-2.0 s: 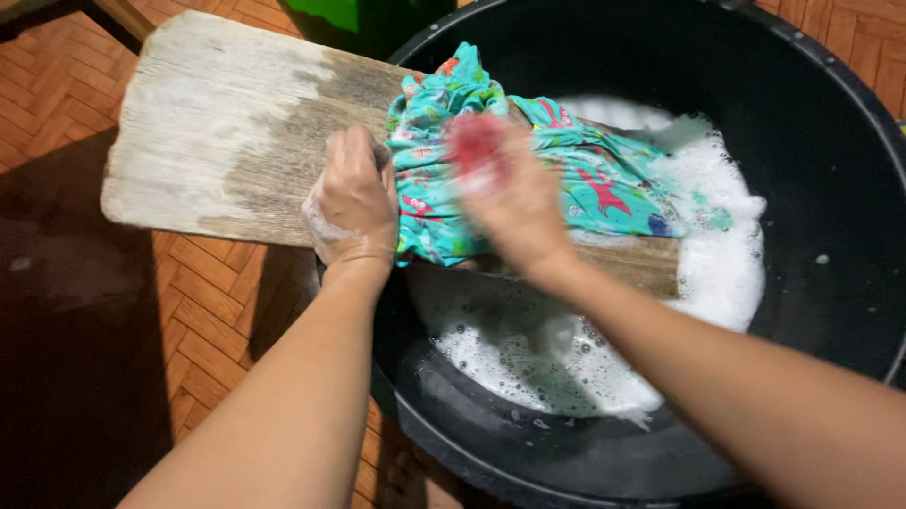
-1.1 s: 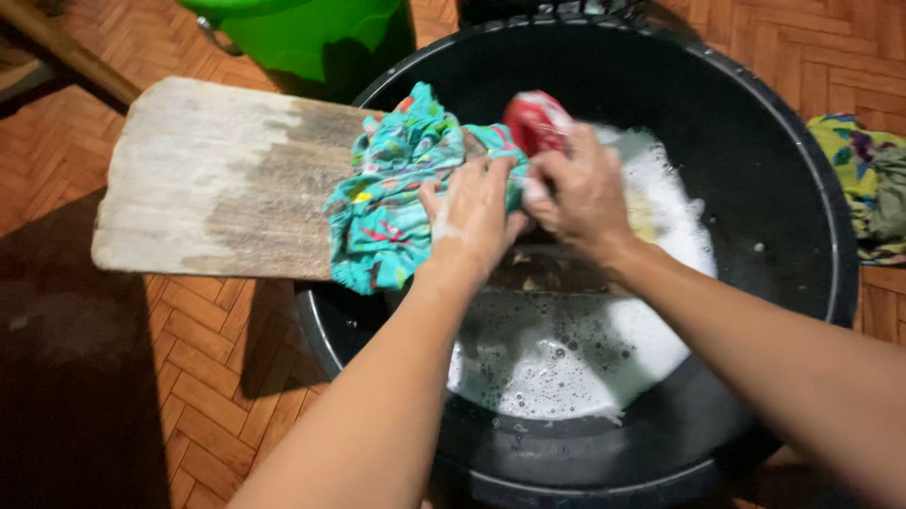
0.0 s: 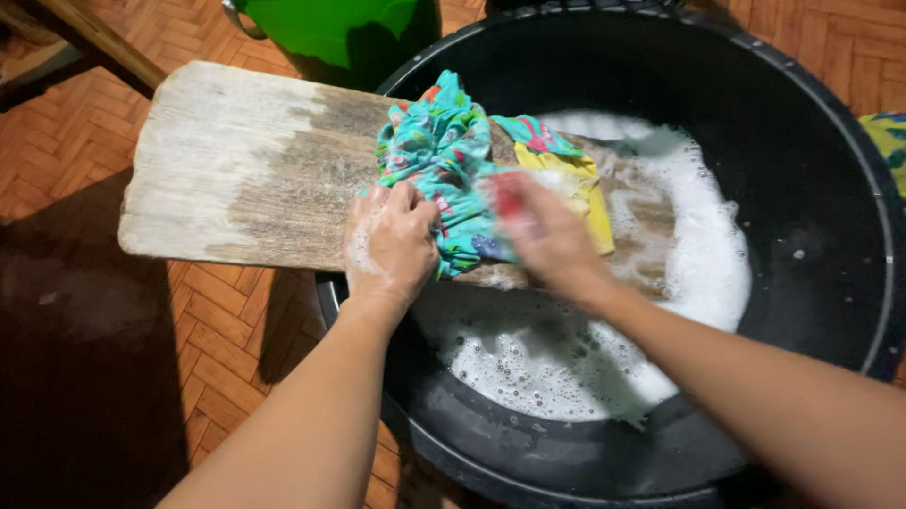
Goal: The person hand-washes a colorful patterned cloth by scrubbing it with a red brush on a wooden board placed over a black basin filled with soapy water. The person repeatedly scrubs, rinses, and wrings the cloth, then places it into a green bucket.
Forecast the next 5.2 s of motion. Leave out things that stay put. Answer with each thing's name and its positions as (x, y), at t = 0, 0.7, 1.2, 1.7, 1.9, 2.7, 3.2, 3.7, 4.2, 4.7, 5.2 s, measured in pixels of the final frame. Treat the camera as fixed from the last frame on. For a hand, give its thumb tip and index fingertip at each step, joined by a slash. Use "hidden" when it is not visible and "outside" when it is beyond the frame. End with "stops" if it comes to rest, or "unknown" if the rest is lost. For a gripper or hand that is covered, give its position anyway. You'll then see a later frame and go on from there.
teal patterned cloth with yellow cuffs: (464, 181) (472, 189) (434, 188) (442, 175) (439, 178) (437, 176) (442, 176) (433, 177) (425, 180) (429, 171) (431, 173)
red scrub brush: (510, 201) (645, 198) (673, 189) (565, 219) (545, 215) (539, 222) (561, 203) (519, 213) (696, 227) (535, 164) (551, 160)
left hand: (423, 225)/(430, 224) (430, 217)/(433, 220) (337, 128)/(345, 116) (500, 256)/(500, 251) (490, 252)/(499, 249) (494, 279)/(504, 277) (493, 276)/(505, 275) (499, 275)/(502, 269) (446, 222)/(445, 240) (450, 223)/(456, 237) (449, 227)/(456, 241)
right hand: (518, 217)/(532, 176) (634, 209)/(655, 184) (652, 200)/(690, 168) (553, 247)/(556, 210) (543, 232)/(547, 198) (546, 244)/(540, 203) (547, 233)/(557, 202) (527, 231)/(528, 192) (688, 225)/(718, 209) (508, 182)/(513, 146) (527, 176)/(538, 145)

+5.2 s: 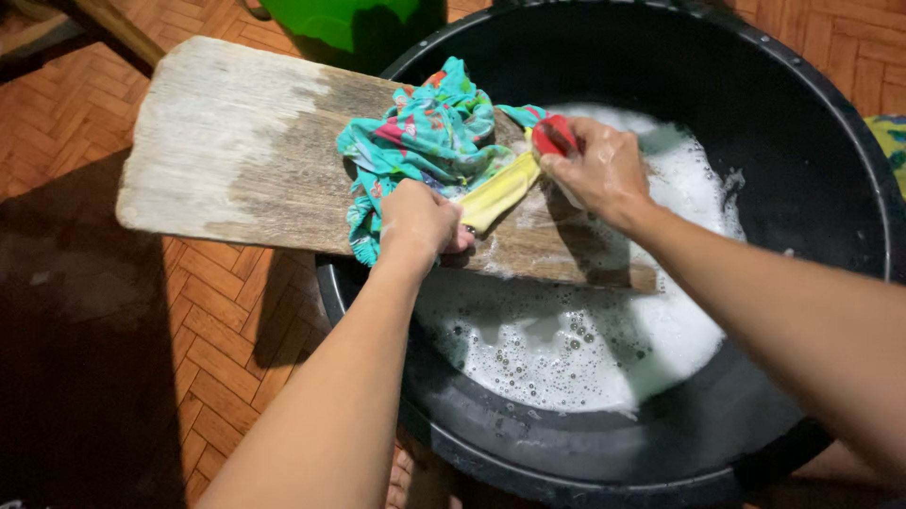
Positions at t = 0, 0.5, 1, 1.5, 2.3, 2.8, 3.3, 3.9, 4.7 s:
teal patterned cloth with yellow cuffs: (432, 153) (432, 148) (416, 152) (427, 157) (431, 156) (432, 159) (430, 159) (424, 136) (430, 153)
red scrub brush: (555, 139) (599, 125) (590, 112) (619, 141) (635, 152) (617, 175) (681, 165) (541, 116) (592, 177)
left hand: (451, 209)/(457, 223) (446, 196)/(456, 213) (509, 148)/(509, 125) (535, 181)/(535, 149) (505, 197)/(507, 200) (506, 210)/(505, 208) (506, 190)/(505, 195) (507, 149)/(504, 171) (495, 208)/(476, 202)
right hand: (531, 155)/(542, 124) (583, 154)/(588, 101) (565, 176)/(576, 170) (573, 198)/(587, 184) (611, 176)/(640, 121) (597, 192)/(597, 165) (629, 193)/(641, 156) (515, 186)/(515, 175) (561, 192)/(603, 132)

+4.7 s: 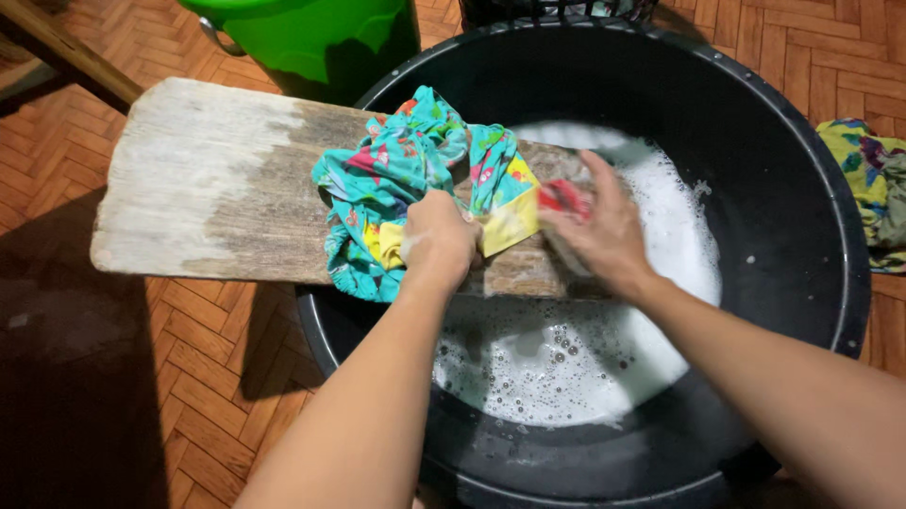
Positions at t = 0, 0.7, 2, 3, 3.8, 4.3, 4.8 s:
teal patterned cloth with yellow cuffs: (411, 177) (414, 178) (461, 175) (557, 240) (557, 165) (444, 131) (461, 257)
red scrub brush: (562, 201) (526, 221) (722, 297) stops
left hand: (474, 229)/(456, 223) (465, 230)/(449, 221) (452, 89)/(447, 107) (489, 200)/(475, 190) (526, 72)/(516, 43) (187, 83)/outside (394, 208)/(388, 193)
right hand: (536, 213)/(575, 156) (510, 238)/(516, 219) (438, 235)/(466, 115) (609, 140)/(603, 130) (577, 104)/(536, 40) (682, 102)/(650, 99) (525, 300)/(537, 288)

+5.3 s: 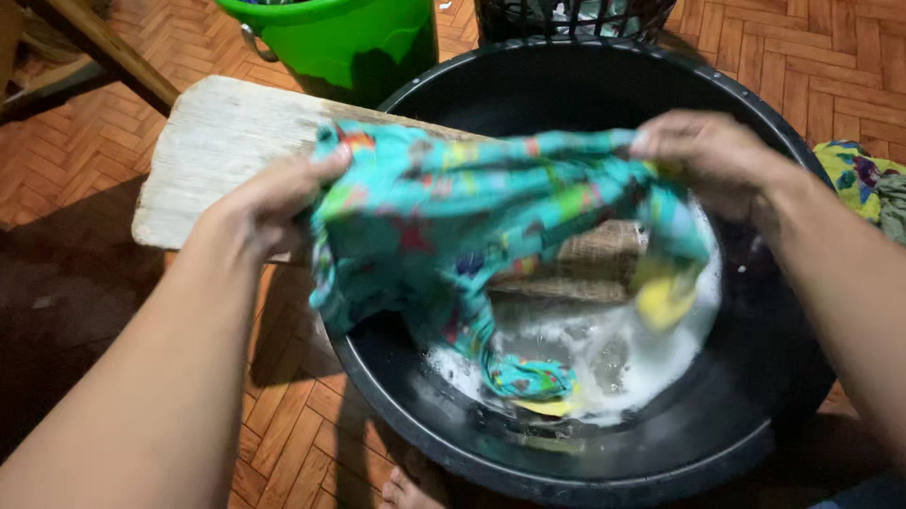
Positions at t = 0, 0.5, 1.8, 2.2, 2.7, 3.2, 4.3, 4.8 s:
teal patterned cloth with yellow cuffs: (474, 219) (448, 215) (432, 215) (475, 200) (467, 214) (475, 235) (412, 236) (421, 230)
red scrub brush: hidden hidden (505, 158) (368, 177) (598, 173) (619, 216) (351, 163) (533, 199)
left hand: (350, 165)/(359, 184) (396, 202)/(366, 155) (360, 197)/(338, 152) (368, 198)/(338, 144) (451, 173)/(405, 126) (494, 200)/(469, 187) (364, 190)/(356, 195) (356, 190)/(348, 197)
right hand: (652, 156)/(646, 156) (654, 235)/(685, 203) (536, 175)/(541, 148) (415, 205)/(419, 171) (604, 197)/(621, 188) (626, 227)/(641, 223) (428, 193)/(428, 152) (557, 257)/(600, 177)

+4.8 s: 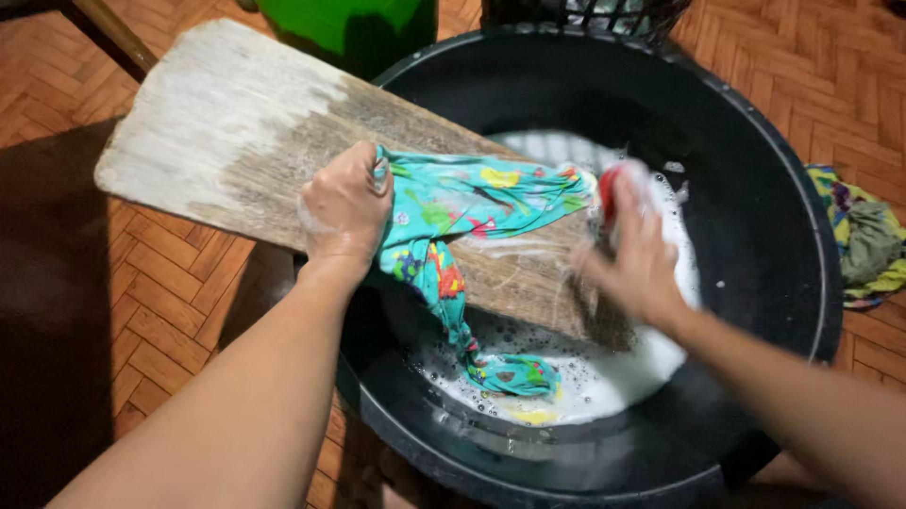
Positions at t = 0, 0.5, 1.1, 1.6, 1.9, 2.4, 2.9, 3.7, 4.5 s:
teal patterned cloth with yellow cuffs: (446, 212) (462, 209) (469, 185) (498, 174) (508, 200) (552, 95) (550, 5) (465, 194) (459, 193)
red scrub brush: (614, 195) (638, 247) (846, 184) (846, 184) (846, 184) (846, 184) (846, 184) (677, 215) (646, 203)
left hand: (382, 162)/(372, 168) (401, 181)/(386, 180) (479, 89)/(448, 94) outside (480, 189)/(410, 172) outside outside (353, 156)/(318, 146) (334, 151)/(316, 149)
right hand: (576, 254)/(630, 178) (602, 326)/(576, 266) (548, 255)/(549, 230) (573, 165)/(552, 156) (573, 221)/(589, 192) (574, 217)/(595, 168) (688, 105)/(722, 111) (650, 224)/(664, 222) (613, 214)/(630, 197)

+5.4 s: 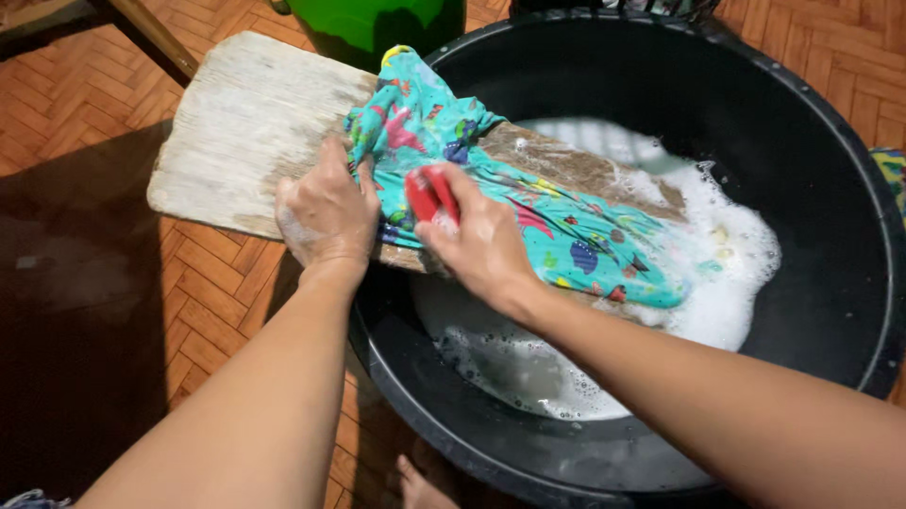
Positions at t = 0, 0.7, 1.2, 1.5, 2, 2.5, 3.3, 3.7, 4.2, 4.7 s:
teal patterned cloth with yellow cuffs: (517, 209) (502, 215) (530, 219) (613, 234) (630, 236) (548, 237) (593, 229) (533, 213) (530, 233) (552, 247)
red scrub brush: (432, 198) (711, 288) (711, 288) (711, 288) (711, 288) (711, 288) (711, 288) (711, 288) hidden hidden
left hand: (365, 164)/(343, 153) (393, 152)/(388, 159) (628, 274)/(626, 252) (542, 136)/(519, 68) (516, 78)/(552, 76) (473, 103)/(497, 103) (544, 65)/(568, 65) (521, 94)/(539, 87) (506, 102)/(526, 101) (589, 167)/(599, 156)
right hand: (444, 222)/(442, 182) (631, 211)/(669, 172) (562, 232)/(550, 210) (538, 119)/(547, 98) (551, 61)/(539, 81) (526, 193)/(520, 84) (675, 130)/(640, 140) (551, 150)/(533, 147) (571, 233)/(611, 230) (601, 319)/(545, 281)

